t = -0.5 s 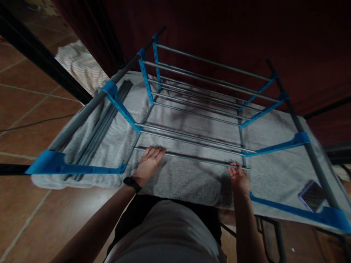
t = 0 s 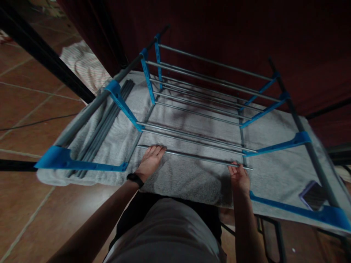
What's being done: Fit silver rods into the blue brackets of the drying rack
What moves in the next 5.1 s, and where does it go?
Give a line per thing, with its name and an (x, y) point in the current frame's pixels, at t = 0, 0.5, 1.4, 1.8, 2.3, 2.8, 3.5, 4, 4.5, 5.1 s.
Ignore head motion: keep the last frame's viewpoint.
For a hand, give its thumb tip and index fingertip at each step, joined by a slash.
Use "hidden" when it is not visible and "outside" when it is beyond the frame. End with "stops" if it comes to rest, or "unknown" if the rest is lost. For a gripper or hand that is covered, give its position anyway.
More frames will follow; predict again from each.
silver metal rod: (192, 156) (191, 156) (194, 155) (195, 156) (196, 156) (197, 156) (191, 155) (195, 153) (201, 147) (203, 145)
left hand: (159, 156)/(166, 149) (160, 155)/(166, 149) (152, 148)/(155, 145) (152, 148)/(155, 146) (152, 149)/(155, 146) (151, 147)/(153, 144) (146, 146)/(140, 142) (144, 150)/(138, 147) (145, 153)/(142, 149) (148, 152)/(144, 147)
right hand: (241, 165)/(240, 166) (240, 165)/(240, 166) (242, 165)/(241, 167) (242, 165)/(241, 166) (244, 165)/(242, 167) (245, 165)/(241, 167) (242, 164)/(241, 168) (256, 156)/(253, 161) (273, 141)/(268, 148) (279, 137)/(274, 145)

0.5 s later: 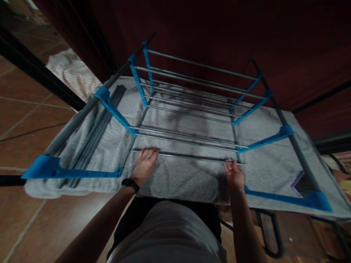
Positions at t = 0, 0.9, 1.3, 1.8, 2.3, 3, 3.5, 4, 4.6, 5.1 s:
silver metal rod: (186, 156) (189, 156) (191, 156) (191, 156) (192, 156) (187, 156) (189, 153) (194, 147) (196, 145) (193, 141)
left hand: (155, 158)/(161, 152) (147, 152)/(150, 148) (147, 152)/(150, 149) (147, 152)/(150, 149) (146, 150)/(148, 147) (140, 150)/(134, 146) (138, 154)/(132, 151) (140, 157)/(136, 153) (143, 156)/(138, 151) (136, 148)/(131, 147)
right hand: (234, 161)/(234, 162) (236, 161)/(235, 163) (236, 162)/(235, 163) (238, 161)/(236, 163) (238, 161)/(236, 164) (236, 161)/(235, 164) (247, 151)/(245, 157) (260, 136)/(257, 142) (265, 132)/(262, 140) (266, 133)/(264, 139)

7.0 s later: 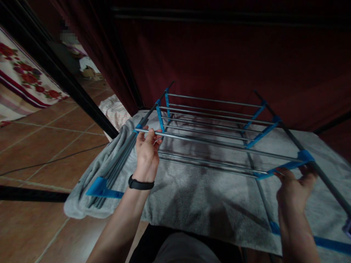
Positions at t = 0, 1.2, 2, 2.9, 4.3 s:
left hand: (154, 127)/(149, 129) (157, 135)/(151, 134) unknown
right hand: (280, 170)/(300, 163) (275, 168)/(303, 161) (187, 150)/(179, 141) (165, 144)/(164, 141) (211, 150)/(213, 147)

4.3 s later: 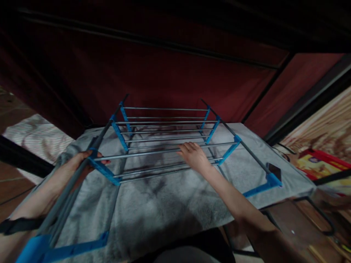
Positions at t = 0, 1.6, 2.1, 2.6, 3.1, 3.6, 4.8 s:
silver metal rod: hidden hidden hidden hidden outside (156, 232) (177, 198)
right hand: (177, 154)/(178, 151) (187, 205)/(179, 201) (185, 204)/(179, 200) (186, 204)/(178, 201) (186, 204)/(178, 201) (195, 196)/(193, 192) (219, 172)/(220, 173)

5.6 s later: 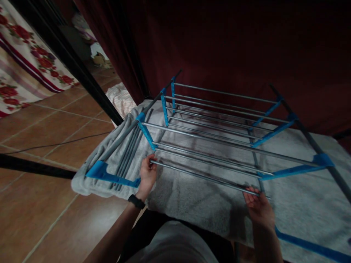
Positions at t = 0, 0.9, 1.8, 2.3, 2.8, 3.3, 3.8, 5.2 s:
silver metal rod: (204, 178) (194, 173) (193, 171) (196, 172) (196, 173) (196, 173) (196, 173) (199, 173)
left hand: (157, 163)/(154, 157) (168, 165)/(165, 167) (170, 166)/(166, 168) (173, 169)/(171, 169) (173, 169)/(171, 170) (175, 167)/(173, 170) (173, 167)/(172, 169) (172, 167)/(172, 169)
right hand: (259, 192)/(257, 193) (251, 186)/(250, 185) (256, 186)/(255, 189) stops

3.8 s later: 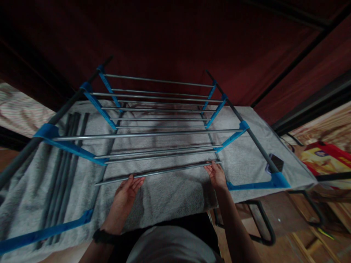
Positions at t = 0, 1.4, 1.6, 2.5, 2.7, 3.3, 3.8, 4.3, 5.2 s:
silver metal rod: (162, 172) (165, 171) (164, 171) (163, 173) (167, 171) (167, 171) (171, 172) (182, 170) (193, 169)
left hand: (135, 176)/(133, 180) (133, 177)/(133, 180) (130, 177)/(133, 180) (129, 177)/(129, 182) (134, 176)/(131, 183) (114, 180)/(113, 180) (117, 184)/(113, 183) (131, 181)/(130, 180) (151, 187)/(147, 184)

